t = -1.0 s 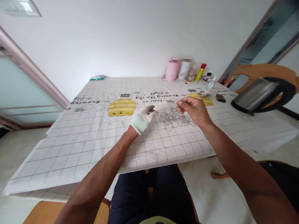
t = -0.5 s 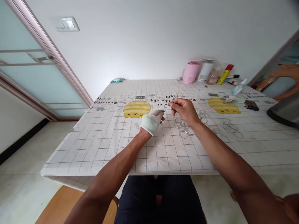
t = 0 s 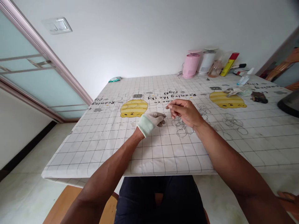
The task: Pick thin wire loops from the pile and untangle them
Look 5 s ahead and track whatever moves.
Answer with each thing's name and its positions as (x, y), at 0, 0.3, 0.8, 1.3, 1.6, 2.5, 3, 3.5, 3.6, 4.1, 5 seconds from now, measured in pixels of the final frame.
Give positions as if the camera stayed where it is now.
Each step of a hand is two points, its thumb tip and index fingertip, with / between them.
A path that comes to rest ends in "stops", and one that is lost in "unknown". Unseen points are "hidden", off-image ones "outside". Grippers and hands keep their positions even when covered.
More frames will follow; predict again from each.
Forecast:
thin wire strand: (166, 111) (166, 112) (161, 112) (163, 110) (164, 110) (163, 107) (161, 109) (160, 106) (158, 109) (162, 112) (160, 113)
left hand: (162, 117)/(166, 117) (162, 116)/(166, 116) (158, 111)/(160, 113) (157, 115)/(161, 109) (160, 117)/(164, 112) (159, 114)/(161, 108) (158, 114)/(162, 110) (155, 111)/(158, 105) (154, 110)/(156, 104) (160, 112)/(164, 107) (157, 112)/(161, 116)
right hand: (168, 106)/(168, 109) (169, 108)/(168, 111) (163, 113)/(163, 113) (166, 110)/(165, 114) (167, 109)/(166, 114) (167, 109)/(163, 108) (168, 110)/(160, 110) (166, 111)/(163, 107) (164, 114)/(161, 113) (163, 112)/(162, 108) (163, 112)/(162, 115)

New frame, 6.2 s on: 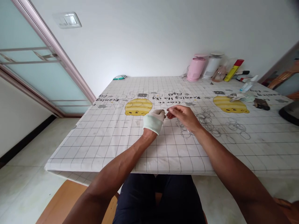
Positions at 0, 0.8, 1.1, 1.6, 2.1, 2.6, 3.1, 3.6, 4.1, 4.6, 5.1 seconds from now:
thin wire strand: (166, 112) (170, 111) (173, 110) (172, 112) (165, 113) (163, 113) (165, 112) (169, 113) (166, 112) (167, 112) (164, 113)
left hand: (163, 112)/(167, 115) (167, 111)/(166, 108) (168, 116)/(171, 114) (169, 117)/(172, 119) (163, 110)/(165, 114) (161, 108)/(164, 108) (162, 108)/(164, 107) (169, 115)/(172, 118) (159, 112)/(163, 113) (162, 113)/(162, 113) (160, 111)/(160, 115)
right hand: (171, 108)/(168, 111) (172, 109)/(170, 111) (177, 106)/(175, 109) (175, 107)/(174, 110) (170, 112)/(171, 110) (165, 115)/(166, 119) (167, 113)/(167, 121) (170, 111)/(168, 115) (172, 111)/(169, 115) (173, 111)/(169, 114) (170, 114)/(165, 115)

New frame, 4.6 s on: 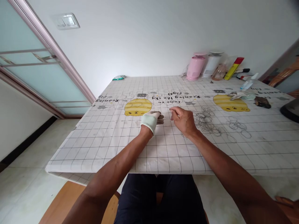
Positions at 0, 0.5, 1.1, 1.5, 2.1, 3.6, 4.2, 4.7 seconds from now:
thin wire strand: (166, 111) (163, 113) (169, 114) (170, 112) (162, 117) (165, 110) (167, 113) (171, 105)
left hand: (161, 113)/(161, 113) (159, 111)/(160, 115) (172, 115)/(169, 120) (171, 112)/(169, 117) (161, 112)/(164, 113) (162, 106)/(161, 115) (168, 114)/(162, 116) (150, 110)/(146, 112)
right hand: (172, 111)/(169, 114) (169, 114)/(165, 115) (170, 111)/(167, 112) (170, 112)/(167, 114) (165, 120)/(162, 122) (171, 109)/(171, 115) (171, 111)/(170, 116) (197, 97)/(192, 102)

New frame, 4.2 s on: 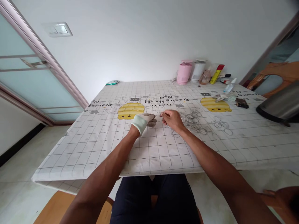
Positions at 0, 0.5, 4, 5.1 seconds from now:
thin wire strand: (158, 116) (161, 108) (151, 106) (165, 115)
left hand: (158, 116)/(153, 118) (141, 113)/(138, 115) (118, 109)/(121, 111) unknown
right hand: (161, 114)/(161, 118) (184, 100)/(180, 104) (184, 105)/(181, 105) (172, 115)/(172, 116)

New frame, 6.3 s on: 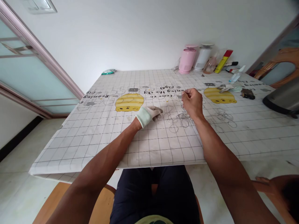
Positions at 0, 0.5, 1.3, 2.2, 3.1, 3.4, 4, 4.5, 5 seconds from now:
thin wire strand: (172, 105) (172, 105) (163, 104) (163, 106) (164, 107) (163, 106) (160, 108) (160, 105) (156, 109)
left hand: (160, 111)/(162, 113) (159, 110)/(162, 111) (158, 107)/(160, 108) (159, 109)/(162, 110) (161, 110)/(162, 112) (160, 107)/(163, 111) (157, 107)/(158, 114) (155, 107)/(158, 110) (149, 102)/(152, 104)
right hand: (182, 93)/(182, 95) (184, 99)/(184, 100) (167, 100)/(166, 103) (168, 100)/(166, 104) (167, 101)/(166, 105) (166, 101)/(166, 105) (160, 107)/(159, 114) (165, 101)/(164, 105) (159, 112)/(162, 118)

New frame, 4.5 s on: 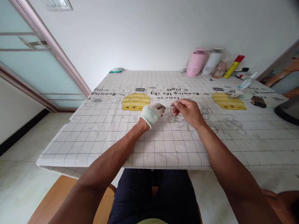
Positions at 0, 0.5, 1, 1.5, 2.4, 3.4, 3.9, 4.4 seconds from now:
thin wire strand: (168, 106) (164, 111) (166, 108) (165, 108) (166, 107) stops
left hand: (163, 108)/(166, 112) (157, 102)/(160, 105) (163, 107)/(166, 111) (162, 107)/(164, 111) (163, 108)/(166, 112) (164, 109)/(166, 114) (165, 108)/(168, 110) (165, 108)/(168, 110)
right hand: (175, 102)/(173, 107) (167, 114)/(169, 120) (168, 110)/(167, 111) (167, 110)/(166, 109) (168, 107)/(168, 114) (175, 105)/(173, 104) (174, 108)/(167, 108) (173, 109)/(166, 111)

